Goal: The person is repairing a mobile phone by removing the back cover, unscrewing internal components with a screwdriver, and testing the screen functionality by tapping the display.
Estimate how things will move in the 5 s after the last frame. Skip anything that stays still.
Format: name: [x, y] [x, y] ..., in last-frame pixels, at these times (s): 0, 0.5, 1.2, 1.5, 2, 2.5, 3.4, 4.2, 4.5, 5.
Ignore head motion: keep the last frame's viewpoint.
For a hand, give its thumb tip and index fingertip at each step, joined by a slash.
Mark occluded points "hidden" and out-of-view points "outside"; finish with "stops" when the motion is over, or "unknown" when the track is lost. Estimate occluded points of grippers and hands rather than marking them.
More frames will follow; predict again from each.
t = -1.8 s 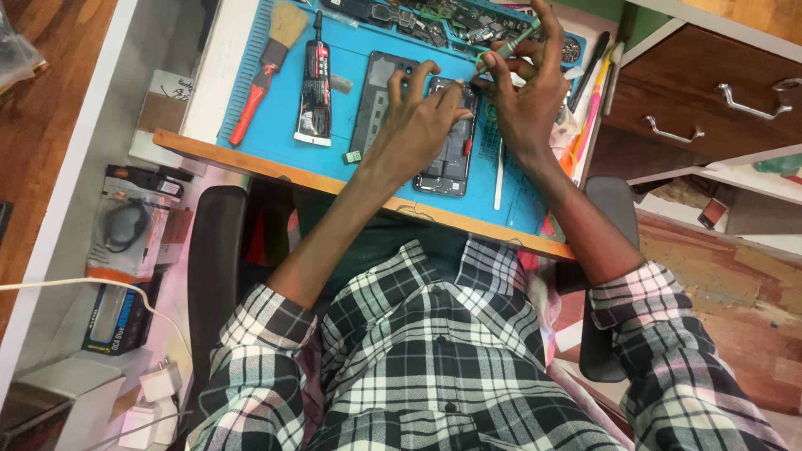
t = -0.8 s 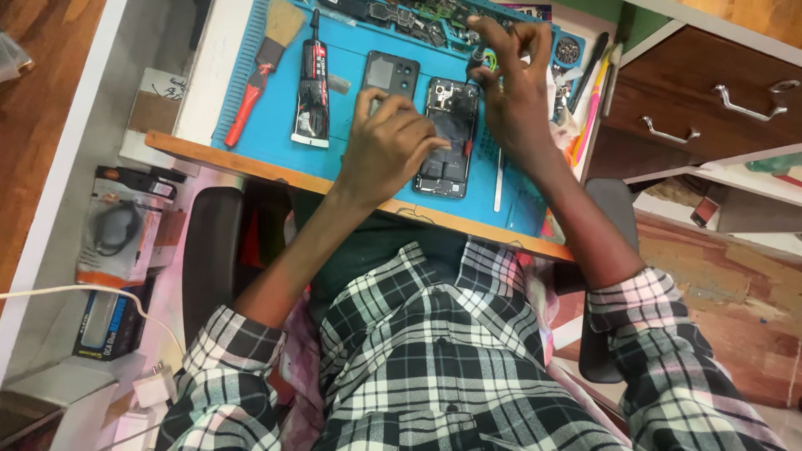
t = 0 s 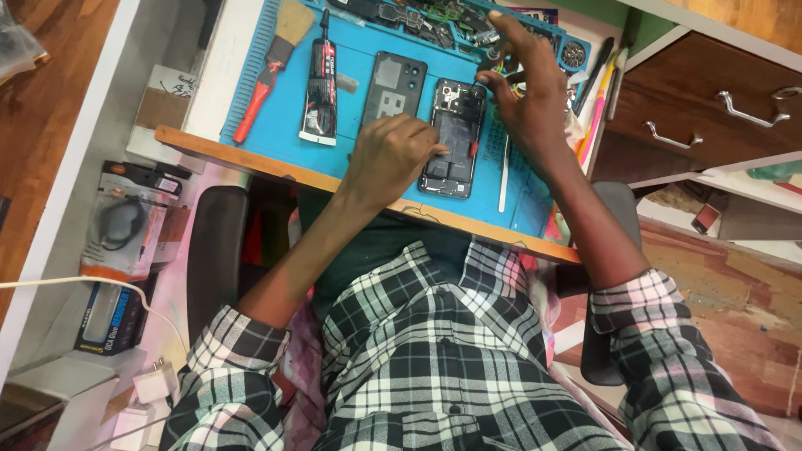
metal precision screwdriver: [493, 53] [490, 55] [487, 53] [484, 55] [489, 52] [517, 48] [485, 90] [482, 94] [484, 92] [512, 57]
left hand: [447, 152]/[430, 146] [447, 152]/[430, 145] [446, 153]/[429, 142] [446, 153]/[430, 140] [448, 145]/[429, 139] [447, 143]/[433, 139] [451, 127]/[438, 118] [451, 128]/[439, 116] [450, 127]/[438, 116] [456, 141]/[445, 106]
right hand: [483, 73]/[498, 15] [498, 70]/[499, 21] [481, 69]/[491, 18] [483, 74]/[491, 24] [487, 68]/[495, 9] [502, 55]/[559, 2] [475, 104]/[516, 42] [473, 107]/[516, 42] [475, 106]/[520, 42] [495, 73]/[551, 16]

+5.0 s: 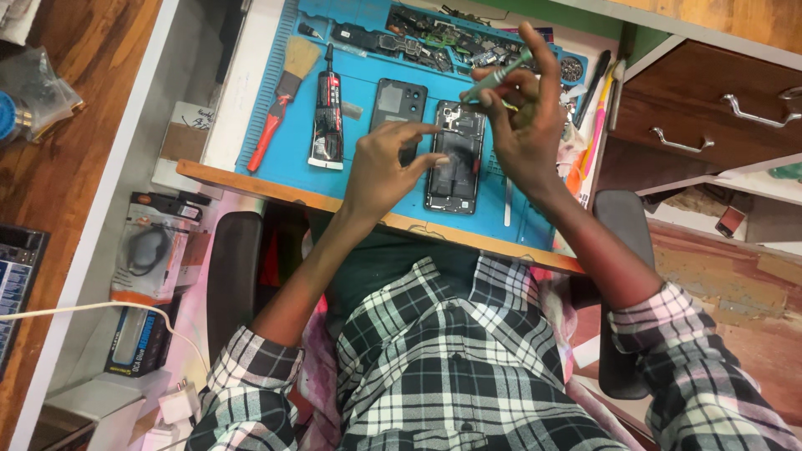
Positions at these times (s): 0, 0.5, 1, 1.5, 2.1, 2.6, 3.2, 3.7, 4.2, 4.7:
metal precision screwdriver: [496, 78] [474, 79] [466, 85] [447, 89] [452, 79] [452, 77] [529, 42] [606, 75] [599, 71] [588, 71]
left hand: [449, 159]/[437, 127] [446, 169]/[439, 146] stops
right hand: [482, 94]/[529, 38] [466, 94]/[493, 38] [462, 101]/[478, 48] [458, 106]/[448, 64] [459, 91]/[450, 49] [451, 99]/[445, 51] [544, 39]/outside [595, 76]/[600, 67] [593, 71]/[600, 66] [586, 75]/[592, 68]

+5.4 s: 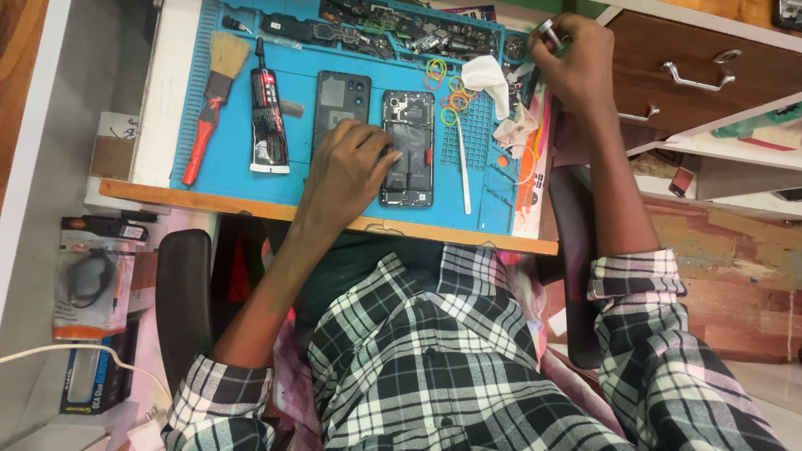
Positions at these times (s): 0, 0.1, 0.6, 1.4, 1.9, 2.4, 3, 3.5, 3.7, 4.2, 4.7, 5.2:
metal precision screwdriver: [545, 35] [551, 35] [550, 35] [538, 40] [533, 45] [407, 98] [383, 64] [386, 83] [384, 85] [442, 55] [428, 64] [429, 63]
left hand: [396, 157]/[388, 144] [396, 157]/[388, 144] [397, 157]/[389, 144] [396, 157]/[387, 146] [396, 158]/[388, 144] [312, 95]/[313, 93] [318, 105]/[319, 97] [331, 122]/[332, 103] [331, 123]/[334, 102] [374, 144]/[365, 128] [395, 168]/[389, 146] [396, 169]/[390, 146]
right hand: [538, 40]/[543, 36] [539, 39]/[544, 37] [538, 38]/[549, 42] [534, 47]/[540, 43] [533, 45]/[541, 44] [408, 112]/[410, 98] [380, 92]/[379, 39] [371, 100]/[387, 55] [367, 103]/[386, 58] [432, 52]/[447, 16] [419, 66]/[438, 24] [416, 70]/[436, 23]

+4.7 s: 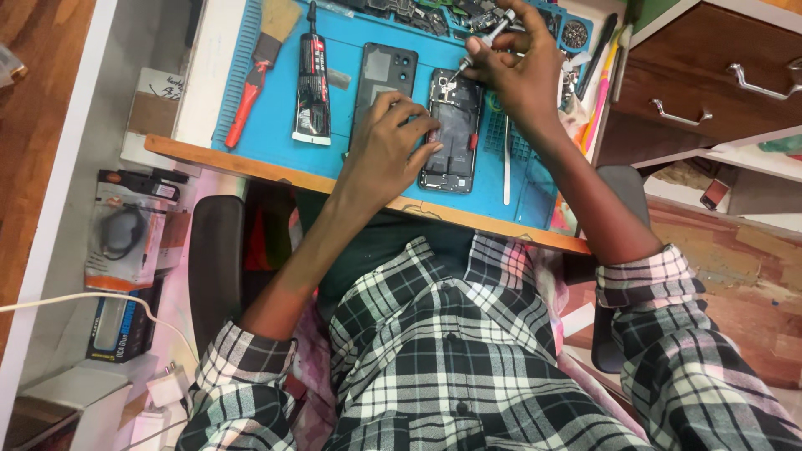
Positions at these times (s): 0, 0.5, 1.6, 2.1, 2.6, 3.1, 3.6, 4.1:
metal precision screwdriver: [482, 43] [484, 42] [485, 39] [462, 52] [457, 58] [458, 53] [457, 53] [508, 134]
left hand: [438, 148]/[435, 124] [439, 150]/[435, 125] [439, 150]/[435, 125] [437, 150]/[434, 125] [438, 150]/[434, 127] [439, 150]/[435, 124] [367, 110]/[367, 94] [396, 146]/[344, 127]
right hand: [473, 43]/outside [470, 47]/outside [468, 50]/outside [452, 64]/[461, 8] [461, 65]/[443, 29] [461, 64]/[448, 18] [456, 69]/[450, 18] [494, 152]/[499, 110]

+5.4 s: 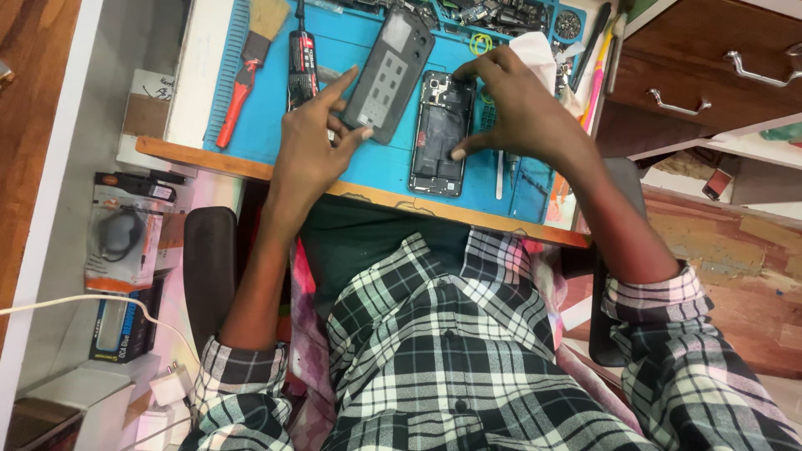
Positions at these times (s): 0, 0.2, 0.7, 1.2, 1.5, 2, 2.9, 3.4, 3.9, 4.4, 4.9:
dark phone back cover: [388, 74] [389, 80] [404, 79] [388, 53] [383, 43] [437, 33] [440, 49] [432, 56] [418, 68] [434, 47] [424, 55]
opened phone body: [442, 133] [441, 133] [451, 134] [449, 130] [451, 110] [450, 106] [436, 147] stops
left hand: [369, 133]/[352, 70] [381, 141]/[362, 69] [394, 148]/[366, 66] [337, 87]/[337, 66] [336, 90]/[340, 58] [356, 109]/[359, 62] [372, 101]/[374, 96] [377, 125]/[376, 109] [377, 132]/[369, 116] [377, 105]/[367, 96] [369, 115]/[365, 115]
right hand: [458, 160]/[458, 74] [456, 164]/[460, 68] [462, 168]/[468, 61] [461, 88]/[455, 63] [467, 63]/[460, 50] [459, 82]/[470, 36] [452, 66]/[439, 69] [438, 83]/[430, 83] [429, 88]/[427, 91] [445, 69]/[433, 73] [435, 81]/[427, 86]

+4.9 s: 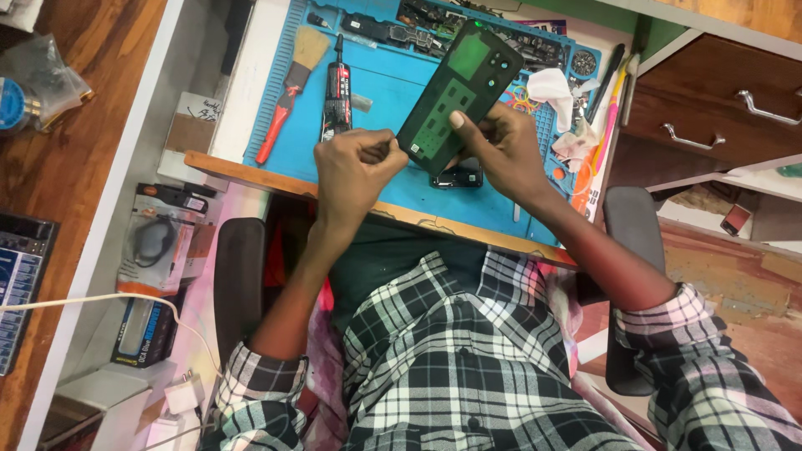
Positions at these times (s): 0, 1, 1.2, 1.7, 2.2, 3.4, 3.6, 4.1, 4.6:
left hand: [397, 145]/[393, 144] [395, 135]/[390, 122] [394, 140]/[391, 124] [398, 131]/[389, 118] [394, 150]/[390, 141] [394, 143]/[389, 140] [397, 141]/[392, 128] [394, 147]/[393, 135] [393, 159]/[390, 145]

